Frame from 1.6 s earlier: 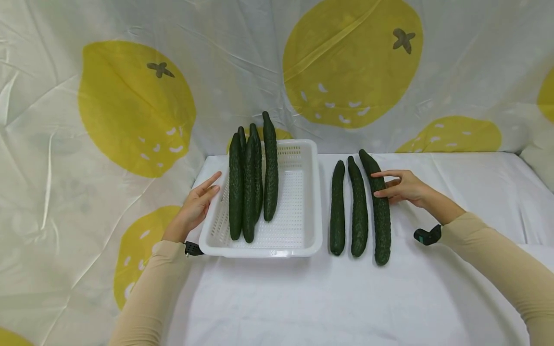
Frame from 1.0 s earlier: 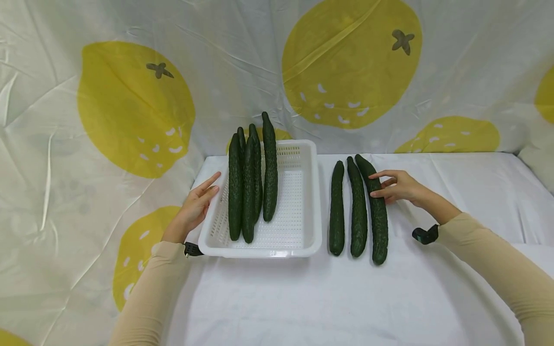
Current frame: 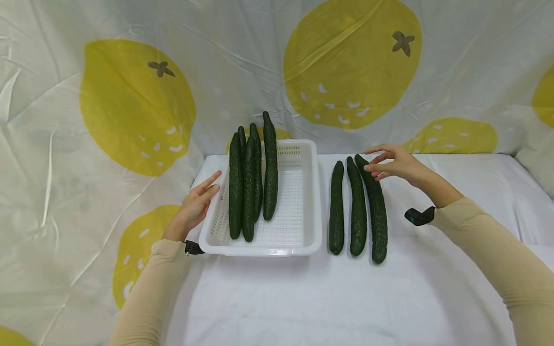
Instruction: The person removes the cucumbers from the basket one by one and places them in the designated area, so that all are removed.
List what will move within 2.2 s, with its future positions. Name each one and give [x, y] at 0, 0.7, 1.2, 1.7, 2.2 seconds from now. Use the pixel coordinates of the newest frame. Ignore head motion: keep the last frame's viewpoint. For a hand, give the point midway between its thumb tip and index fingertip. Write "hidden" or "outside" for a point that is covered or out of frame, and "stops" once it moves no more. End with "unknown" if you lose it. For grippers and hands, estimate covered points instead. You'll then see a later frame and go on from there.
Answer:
right hand: [361, 160] [322, 141] [295, 139] [278, 141] [266, 143]

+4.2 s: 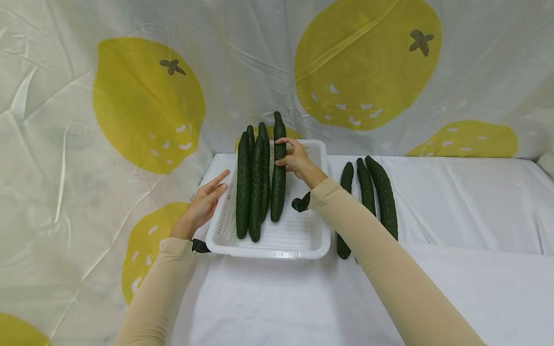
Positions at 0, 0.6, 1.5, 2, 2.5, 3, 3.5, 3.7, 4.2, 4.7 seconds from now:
thick dark green cucumber: [280, 167] [281, 175] [284, 176] [294, 180] [316, 187] [338, 194] [359, 202] [368, 205] [389, 211] [409, 214]
right hand: [269, 152] [271, 156] [274, 151] [286, 153] [307, 158] [329, 164] [349, 172] [357, 176] [378, 183] [397, 185]

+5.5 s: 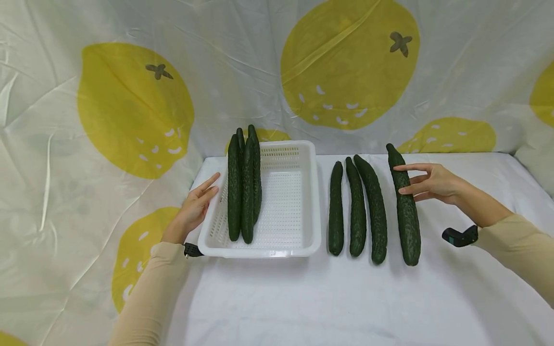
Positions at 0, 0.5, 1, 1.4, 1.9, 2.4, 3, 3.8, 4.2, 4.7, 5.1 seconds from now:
thick dark green cucumber: [406, 204] [405, 199] [400, 200] [398, 200] [397, 204] [394, 204] stops
right hand: [392, 180] [391, 178] [385, 181] [384, 182] [383, 183] [381, 183] [386, 178] [372, 156] [351, 148] [318, 143] [289, 145]

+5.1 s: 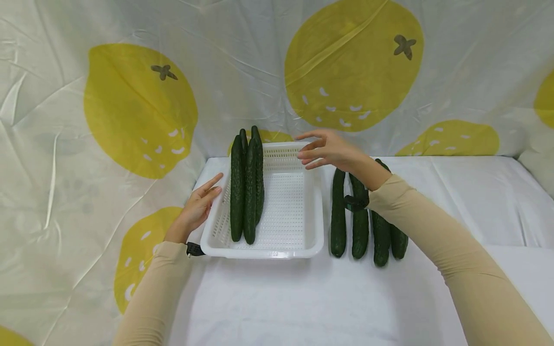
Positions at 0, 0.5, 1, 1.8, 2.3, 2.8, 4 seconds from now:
right hand: [292, 146] [261, 154] [245, 164] [240, 171] [238, 175] [239, 175] [247, 162]

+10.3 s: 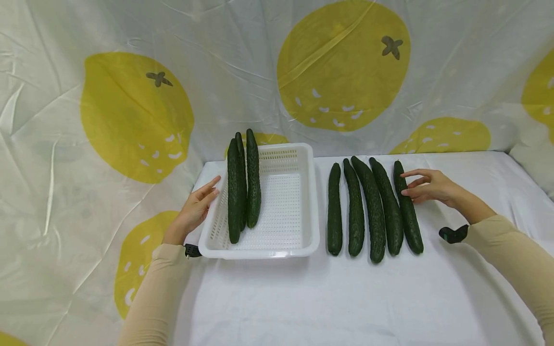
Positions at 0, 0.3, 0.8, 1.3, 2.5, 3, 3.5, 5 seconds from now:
right hand: [399, 184] [400, 177] [386, 156] [356, 145] [271, 151] [245, 163] [231, 171] [223, 177]

